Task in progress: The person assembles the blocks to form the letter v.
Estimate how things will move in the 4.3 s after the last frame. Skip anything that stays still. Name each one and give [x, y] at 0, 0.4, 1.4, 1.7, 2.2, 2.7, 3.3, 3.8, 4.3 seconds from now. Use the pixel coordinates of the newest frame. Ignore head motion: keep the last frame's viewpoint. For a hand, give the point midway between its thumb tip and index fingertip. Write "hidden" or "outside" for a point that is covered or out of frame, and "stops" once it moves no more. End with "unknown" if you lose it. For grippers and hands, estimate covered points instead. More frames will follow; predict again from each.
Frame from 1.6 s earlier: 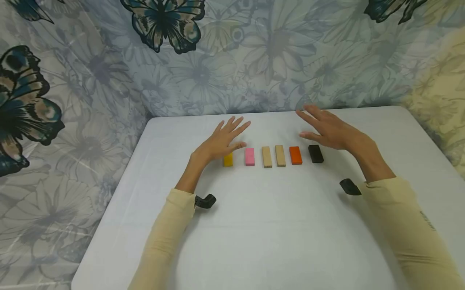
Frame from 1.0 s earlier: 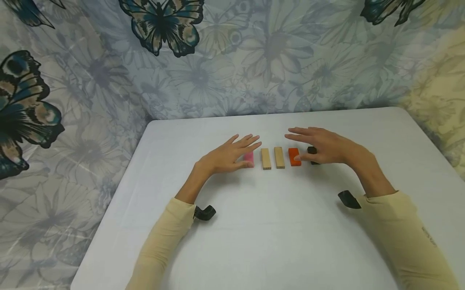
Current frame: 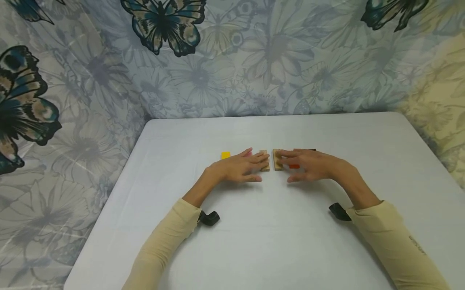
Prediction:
right hand: [288, 171] [288, 175] [285, 176] [286, 176] [286, 176] [287, 175] [288, 177] [295, 163] [298, 162]

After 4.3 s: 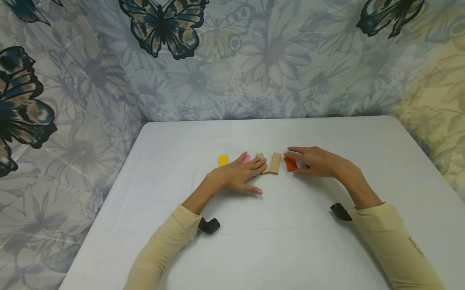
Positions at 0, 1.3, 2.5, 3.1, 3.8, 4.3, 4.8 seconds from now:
orange block: [291, 164] [292, 158] [278, 146] stops
right hand: [296, 165] [297, 157] [283, 147] [286, 148] [285, 151] stops

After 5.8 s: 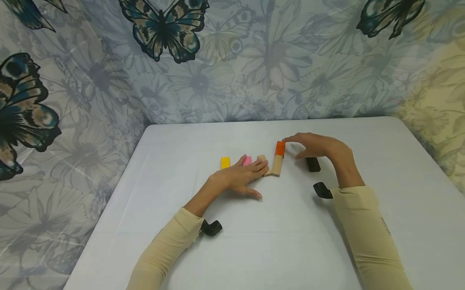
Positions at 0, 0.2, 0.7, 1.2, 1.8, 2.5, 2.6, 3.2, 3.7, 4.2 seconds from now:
black block: [312, 164] [312, 164] [312, 164] [311, 162] [311, 161] [300, 140] [296, 138] [285, 131] [283, 136] [282, 137]
right hand: [296, 152] [304, 155] [317, 163] [318, 165] [317, 164] [305, 145] [301, 143] [289, 134] stops

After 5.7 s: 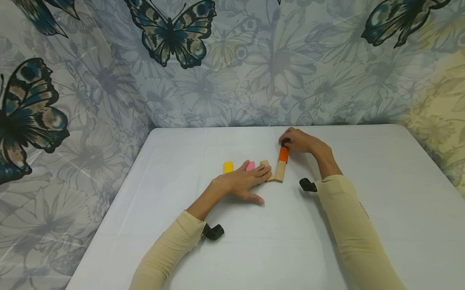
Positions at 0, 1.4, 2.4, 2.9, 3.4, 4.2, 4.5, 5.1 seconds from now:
right hand: [289, 144] [289, 139] [296, 152] stops

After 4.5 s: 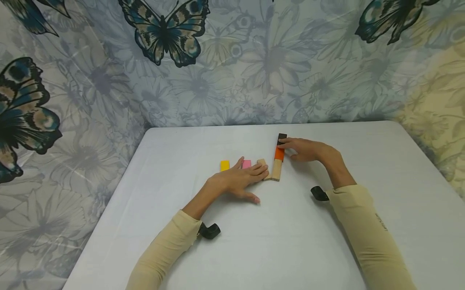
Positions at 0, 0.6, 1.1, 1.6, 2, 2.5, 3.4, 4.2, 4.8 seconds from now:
pink block: [247, 164] [247, 164] [247, 164] [247, 169] [246, 169] [246, 159] [257, 149] [259, 154] [259, 154]

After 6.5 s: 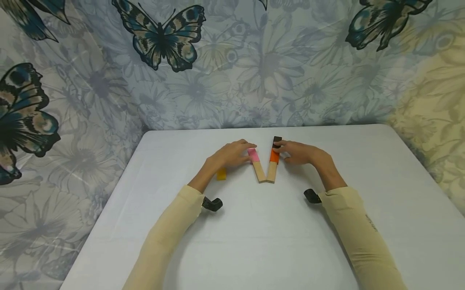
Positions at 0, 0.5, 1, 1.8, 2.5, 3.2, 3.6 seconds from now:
yellow block: [222, 175] [222, 175] [222, 171] [223, 170] [236, 156] [246, 140] [248, 140]
left hand: [260, 153] [240, 162] [230, 172] [233, 173] [245, 157] [256, 140] [258, 140]

